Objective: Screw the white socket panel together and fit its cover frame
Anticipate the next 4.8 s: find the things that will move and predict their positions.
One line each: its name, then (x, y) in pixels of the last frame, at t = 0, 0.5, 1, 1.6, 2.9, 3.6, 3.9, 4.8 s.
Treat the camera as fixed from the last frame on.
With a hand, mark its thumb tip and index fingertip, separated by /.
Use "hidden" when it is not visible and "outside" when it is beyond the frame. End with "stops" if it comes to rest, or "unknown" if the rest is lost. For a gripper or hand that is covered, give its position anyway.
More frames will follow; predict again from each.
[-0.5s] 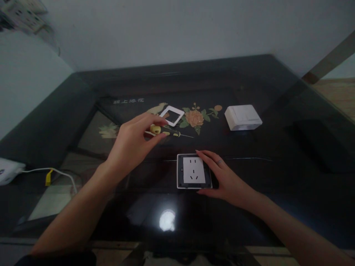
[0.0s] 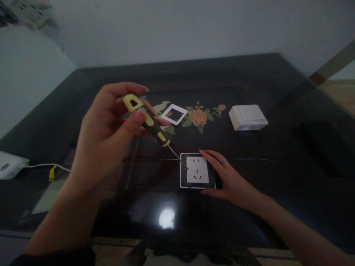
yellow and black screwdriver: (155, 129) (170, 138) (176, 140) (182, 149) (181, 157) (188, 160) (173, 139) (179, 139)
left hand: (148, 114)/(147, 91) (168, 131)/(176, 115) (175, 140)/(186, 123) (187, 158)/(195, 141) (197, 168)/(192, 149) (186, 169)/(200, 153) (173, 147)/(168, 118) (172, 145)/(175, 137)

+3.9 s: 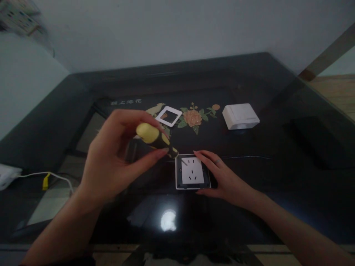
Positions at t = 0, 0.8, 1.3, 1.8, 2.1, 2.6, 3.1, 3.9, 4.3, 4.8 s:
yellow and black screwdriver: (161, 143) (174, 141) (172, 144) stops
white square cover frame: (169, 116) (169, 116) (169, 116) (168, 116) (167, 116) (185, 127) (202, 156) (190, 171) stops
left hand: (164, 149)/(156, 122) (167, 147)/(171, 138) (166, 141)/(166, 137) (161, 135)/(159, 128) (156, 130)/(161, 117) (173, 134)/(176, 129) (186, 176)/(189, 131) (181, 189)/(179, 152) (181, 190)/(182, 156) (182, 189)/(182, 156)
right hand: (198, 190)/(193, 152) (198, 192)/(192, 152) (199, 166)/(197, 142) (168, 119)/(169, 111) (166, 121)/(166, 112) (206, 136)/(203, 121) (214, 153)/(209, 146) (201, 190)/(195, 158) stops

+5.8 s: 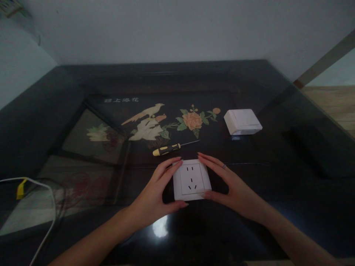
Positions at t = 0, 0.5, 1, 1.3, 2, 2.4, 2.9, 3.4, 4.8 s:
white socket panel: (192, 180) (192, 180) (192, 180) (192, 180) (192, 180) (192, 180) (191, 179) (192, 180) (249, 146)
white square cover frame: (192, 180) (192, 180) (192, 180) (192, 179) (192, 179) (192, 178) (191, 177) (191, 178) (250, 145)
left hand: (185, 202)/(184, 162) (183, 196)/(183, 162) (182, 196)/(183, 161) (181, 196)/(182, 160) (183, 196)/(182, 161) (182, 193)/(184, 162) (181, 190)/(184, 162) (179, 206)/(174, 169) (179, 148)/(181, 138)
right hand: (202, 193)/(197, 158) (202, 193)/(198, 158) (201, 193)/(197, 159) (202, 193)/(197, 159) (201, 193)/(195, 159) (201, 193)/(195, 157) (200, 194)/(196, 158) (209, 195)/(204, 162) (258, 148)/(258, 132)

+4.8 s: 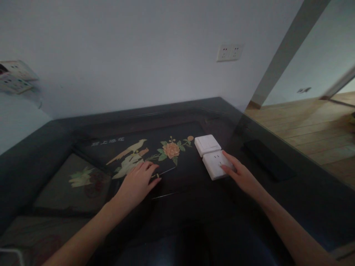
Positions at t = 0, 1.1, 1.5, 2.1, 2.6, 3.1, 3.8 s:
yellow and black screwdriver: (156, 176) (197, 166) stops
left hand: (157, 178)/(159, 168) (201, 165)/(199, 160) (202, 164)/(199, 159) (191, 169)/(192, 169) (147, 222)/(153, 224) (161, 238)/(157, 248) (164, 238)/(158, 247)
right hand: (221, 165)/(220, 152) (221, 164)/(219, 151) (221, 164)/(220, 151) (226, 159)/(223, 151) (188, 205)/(178, 207) (159, 231)/(168, 245) (161, 234)/(171, 244)

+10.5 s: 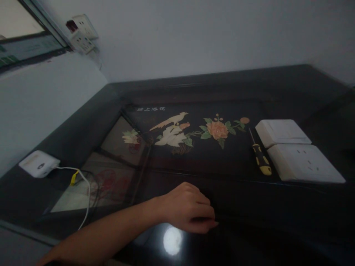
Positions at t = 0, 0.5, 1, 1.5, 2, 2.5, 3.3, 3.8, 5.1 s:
yellow and black screwdriver: (260, 156) (260, 156) (260, 156) (260, 156) (262, 160) (248, 159) (193, 156) (186, 164) (215, 179)
white socket panel: (307, 163) (307, 163) (307, 163) (307, 163) (305, 163) (288, 166) (221, 165) (220, 168) (187, 177)
white square cover frame: (310, 163) (310, 163) (310, 163) (310, 163) (308, 162) (291, 166) (221, 165) (221, 168) (195, 173)
white switch box: (283, 132) (283, 132) (283, 132) (283, 132) (283, 131) (268, 134) (219, 133) stops
left hand: (217, 224)/(208, 222) (217, 224)/(209, 221) (217, 221)/(208, 222) (225, 219)/(220, 223) (275, 177)/(277, 151) (252, 171)/(258, 149) (192, 170)/(198, 168) (190, 174)/(192, 171) (199, 189)/(172, 147)

